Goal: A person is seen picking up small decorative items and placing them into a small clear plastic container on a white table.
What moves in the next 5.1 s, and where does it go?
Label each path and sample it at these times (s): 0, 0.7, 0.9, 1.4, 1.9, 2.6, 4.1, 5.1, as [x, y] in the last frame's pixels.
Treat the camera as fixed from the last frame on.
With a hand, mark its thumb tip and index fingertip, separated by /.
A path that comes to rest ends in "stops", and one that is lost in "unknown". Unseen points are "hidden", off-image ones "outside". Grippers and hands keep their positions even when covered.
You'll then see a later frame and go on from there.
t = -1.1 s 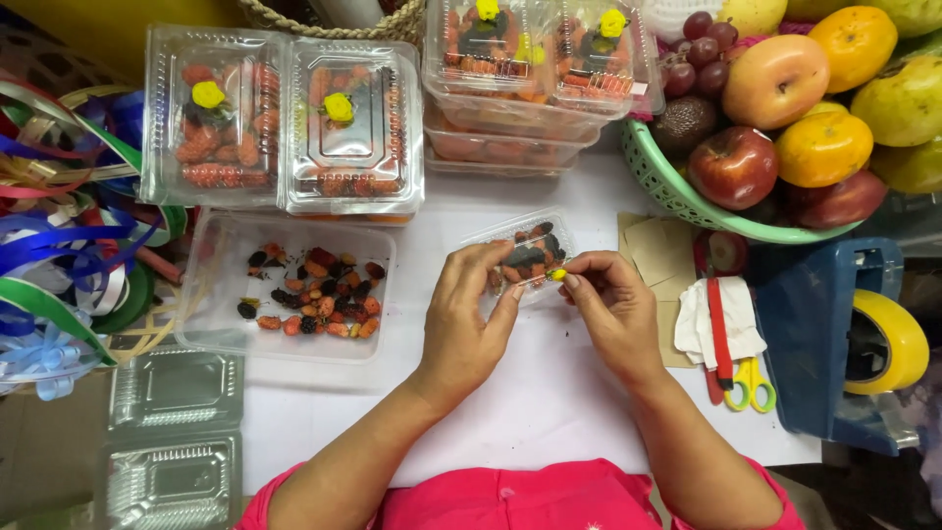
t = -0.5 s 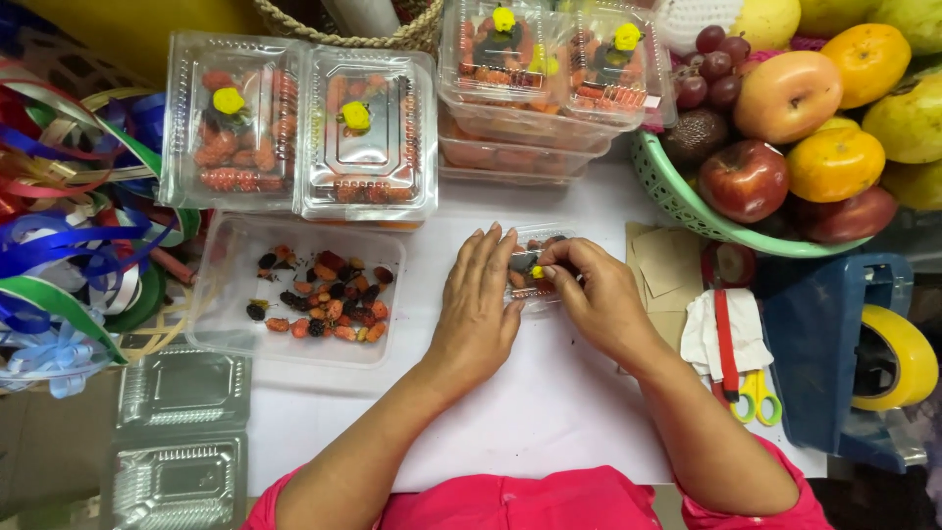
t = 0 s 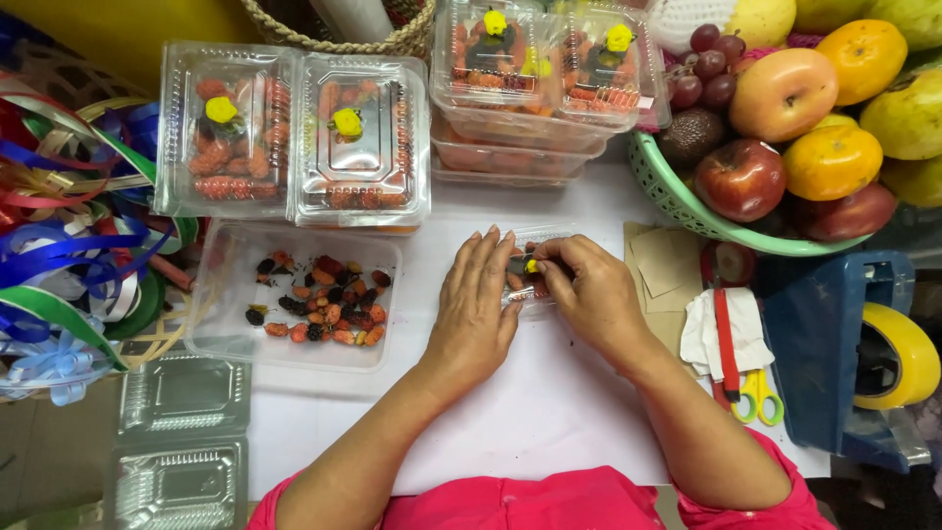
left hand: [512, 304]/[509, 234] [512, 304]/[509, 232] [512, 304]/[511, 234] [514, 305]/[522, 268] [517, 303]/[524, 269] [515, 304]/[523, 262] [519, 305]/[494, 230] [527, 306]/[491, 228]
right hand: [541, 263]/[538, 257] [539, 267]/[537, 258] [539, 267]/[535, 255] [542, 266]/[542, 261] [542, 266]/[540, 263] [548, 265]/[543, 260] [543, 268]/[542, 260] [582, 242]/[580, 225]

